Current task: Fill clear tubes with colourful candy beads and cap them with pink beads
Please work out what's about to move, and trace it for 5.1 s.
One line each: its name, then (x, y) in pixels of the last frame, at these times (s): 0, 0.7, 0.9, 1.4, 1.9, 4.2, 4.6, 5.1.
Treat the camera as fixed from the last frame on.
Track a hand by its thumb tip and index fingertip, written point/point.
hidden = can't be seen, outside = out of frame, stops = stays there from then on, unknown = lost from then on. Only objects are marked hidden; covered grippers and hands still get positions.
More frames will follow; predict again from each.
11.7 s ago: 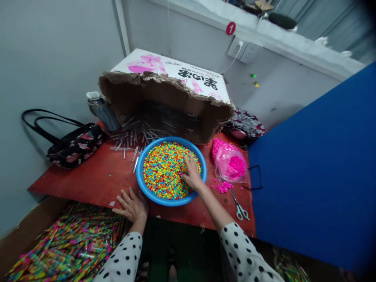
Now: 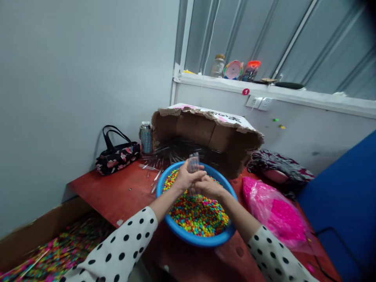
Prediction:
bundle of clear plastic tubes: (193, 174) (219, 176) (216, 173) (215, 169) (206, 167) (127, 184) (124, 184) (124, 180)
small bunch of clear plastic tubes: hidden hidden hidden hidden hidden (150, 170) (147, 168) (148, 152)
left hand: (206, 173)/(198, 162) (232, 171)/(218, 163) (228, 168)/(216, 164) (226, 172)/(221, 161) (218, 168)/(212, 161) (133, 177)/(130, 176) (130, 177)/(128, 178) (132, 176)/(126, 172)
right hand: (190, 187)/(189, 184) (230, 197)/(230, 195) (243, 197)/(240, 194) (243, 179)/(238, 177) (215, 154)/(215, 155) (155, 177)/(157, 176) (148, 170)/(146, 170) (146, 158)/(147, 159)

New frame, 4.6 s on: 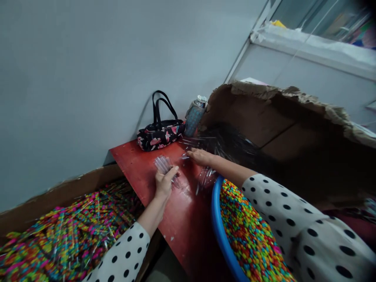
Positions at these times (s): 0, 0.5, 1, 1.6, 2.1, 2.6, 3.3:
bundle of clear plastic tubes: (168, 172) (169, 168) outside outside outside outside outside
small bunch of clear plastic tubes: (189, 154) (207, 142) hidden hidden hidden hidden hidden
left hand: (177, 167)/(172, 165) (181, 167)/(171, 158) unknown
right hand: (191, 158)/(186, 156) (203, 150)/(202, 150) outside outside outside outside outside

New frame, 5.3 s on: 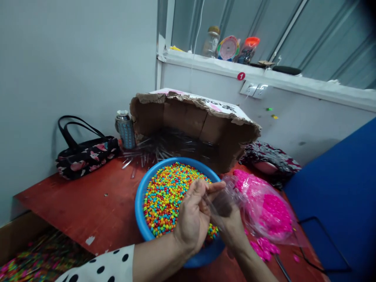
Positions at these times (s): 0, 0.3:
bundle of clear plastic tubes: (223, 201) (219, 183)
left hand: (203, 181)/(208, 187) (193, 165)/(197, 170)
right hand: (203, 207)/(205, 188) (206, 196)/(208, 184)

